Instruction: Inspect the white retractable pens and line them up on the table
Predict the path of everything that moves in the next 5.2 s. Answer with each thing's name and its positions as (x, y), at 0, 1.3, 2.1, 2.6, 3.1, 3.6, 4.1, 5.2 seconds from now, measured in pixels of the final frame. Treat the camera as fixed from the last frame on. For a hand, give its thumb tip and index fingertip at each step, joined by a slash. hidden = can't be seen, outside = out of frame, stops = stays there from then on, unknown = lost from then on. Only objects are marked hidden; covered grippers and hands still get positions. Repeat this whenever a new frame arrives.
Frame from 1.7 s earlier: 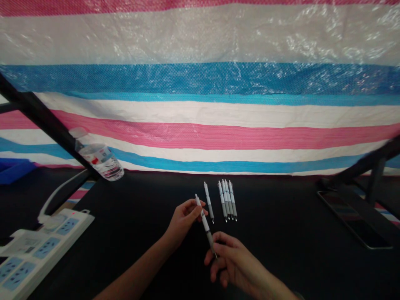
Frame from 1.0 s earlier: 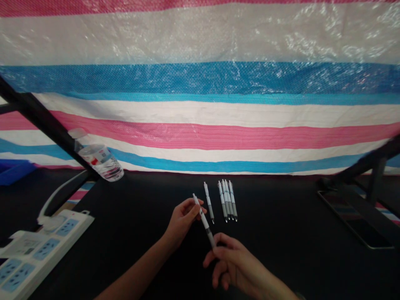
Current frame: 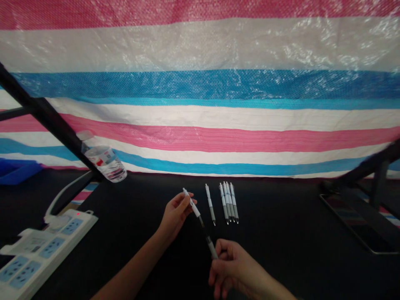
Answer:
white retractable pen with gray grip: (200, 221) (207, 225) (207, 222) (207, 221) (207, 223) (205, 228) (205, 229) (207, 205)
left hand: (191, 196)/(192, 197) (203, 207)/(203, 208) (201, 206)/(202, 207) (201, 208)/(201, 207) (201, 210)/(201, 209) (207, 213)/(202, 201) (207, 211)/(200, 201) (210, 193)/(206, 183)
right hand: (208, 264)/(215, 258) (216, 238)/(215, 252) (216, 238)/(218, 254) (220, 231)/(216, 251) (221, 233)/(220, 256) (218, 235)/(212, 243) stops

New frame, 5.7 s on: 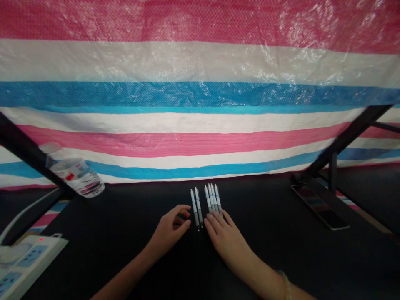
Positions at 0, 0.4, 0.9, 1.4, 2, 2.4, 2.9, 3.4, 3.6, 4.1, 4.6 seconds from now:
white retractable pen with gray grip: (209, 203) (209, 205) (223, 235) (207, 241) (204, 240) (203, 243) (200, 242) (200, 243) (199, 243) (197, 234) (199, 237)
left hand: (191, 222)/(191, 210) (192, 240)/(197, 229) (189, 236)/(192, 224) (198, 244)/(192, 247) (192, 239)/(190, 244) (189, 243)/(187, 247) (185, 244)/(183, 247) (184, 243)/(182, 247) (184, 244)/(182, 248) (174, 234)/(172, 240) (179, 235)/(177, 240)
right hand: (209, 230)/(202, 223) (209, 233)/(205, 227) (238, 237)/(241, 237) (225, 234)/(222, 241) (222, 239)/(218, 250) (224, 232)/(224, 258) (222, 234)/(225, 253) (223, 235)/(224, 245) (222, 235)/(225, 250) (234, 230)/(237, 233) (231, 233)/(234, 235)

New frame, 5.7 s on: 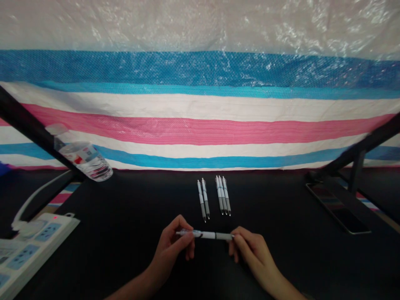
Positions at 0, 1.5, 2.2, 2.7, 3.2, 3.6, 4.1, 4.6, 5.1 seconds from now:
white retractable pen with gray grip: (207, 235) (197, 226) (196, 226) (197, 228) (197, 227) (196, 203) stops
white retractable pen with gray grip: (219, 195) (219, 195) (219, 195) (219, 195) (219, 195) (219, 195) (219, 195) (217, 201) (228, 232)
left hand: (194, 230)/(190, 235) (198, 221)/(194, 202) (200, 221)/(188, 197) (200, 220)/(190, 197) (200, 219)/(190, 195) (199, 199)/(192, 178) (197, 210)/(196, 191) (204, 250)/(210, 232) (196, 239)/(202, 228)
right hand: (231, 235)/(227, 243) (216, 245)/(210, 259) (215, 248)/(211, 256) (215, 247)/(211, 256) (215, 247)/(210, 255) (215, 245)/(211, 253) (222, 241)/(215, 242) (220, 231)/(214, 226) (241, 244)/(241, 248)

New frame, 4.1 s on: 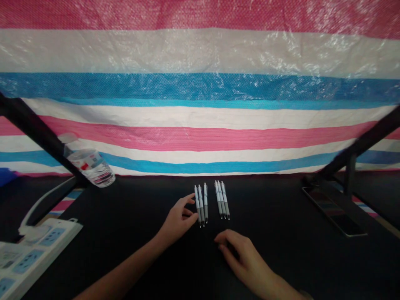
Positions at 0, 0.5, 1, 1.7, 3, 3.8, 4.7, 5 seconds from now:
white retractable pen with gray grip: (219, 200) (216, 205) (225, 233) (216, 240) (206, 239) (204, 236) (205, 231) (203, 228)
left hand: (196, 214)/(196, 196) (203, 252)/(209, 234) (195, 241)/(201, 231) (203, 247)/(202, 243) (191, 237)/(191, 239) (188, 235)/(189, 237) (182, 231)/(183, 235) (179, 228)/(179, 232)
right hand: (221, 244)/(214, 245) (219, 235)/(213, 230) (238, 245)/(239, 248) (237, 225)/(241, 234) (227, 234)/(229, 255) (228, 229)/(230, 254) (231, 233)/(235, 235) (241, 228)/(244, 231)

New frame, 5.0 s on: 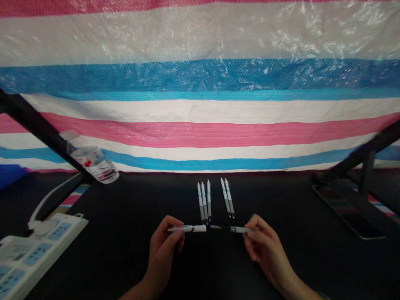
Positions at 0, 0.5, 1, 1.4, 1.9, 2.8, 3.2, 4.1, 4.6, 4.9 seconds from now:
white retractable pen with gray grip: (206, 228) (207, 230) (208, 240) (206, 237) (207, 239) (208, 242) (209, 242) (201, 226) (199, 235) (198, 233)
left hand: (182, 227)/(182, 231) (184, 228)/(184, 232) (196, 236)/(195, 239) (193, 236)/(192, 239) (193, 235)/(192, 240) (197, 239)/(196, 241) (198, 238)/(197, 240) (196, 222)/(196, 216) (199, 223)/(192, 205) (198, 221)/(191, 203)
right hand: (246, 229)/(250, 232) (240, 231)/(244, 234) (231, 239)/(232, 254) (230, 242)/(226, 242) (229, 244)/(228, 240) (230, 242)/(231, 261) (229, 242)/(235, 264) (224, 241)/(221, 258) stops

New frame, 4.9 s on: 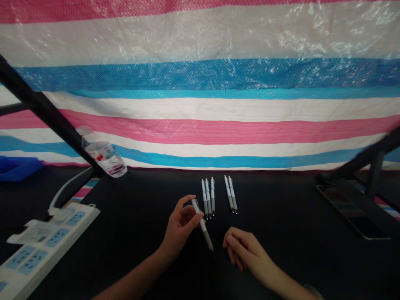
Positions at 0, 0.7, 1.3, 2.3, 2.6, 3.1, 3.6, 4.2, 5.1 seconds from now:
white retractable pen with gray grip: (202, 225) (201, 225) (201, 223) (201, 199) stops
white retractable pen with gray grip: (229, 194) (229, 194) (229, 194) (229, 194) (228, 199) (235, 220) (219, 231) (216, 238) (215, 232)
left hand: (202, 214)/(196, 198) (201, 212)/(194, 196) (203, 212)/(194, 193) (203, 228)/(206, 210) (207, 238)/(212, 220) (202, 238)/(207, 221) (205, 230)/(204, 233) (203, 227)/(198, 239) (198, 229)/(196, 234)
right hand: (225, 235)/(223, 250) (225, 236)/(223, 251) (226, 236)/(224, 250) (229, 224)/(220, 213) (229, 225)/(220, 217) (249, 235)/(245, 231) (242, 225)/(241, 231) (227, 241)/(224, 247) (233, 231)/(233, 237)

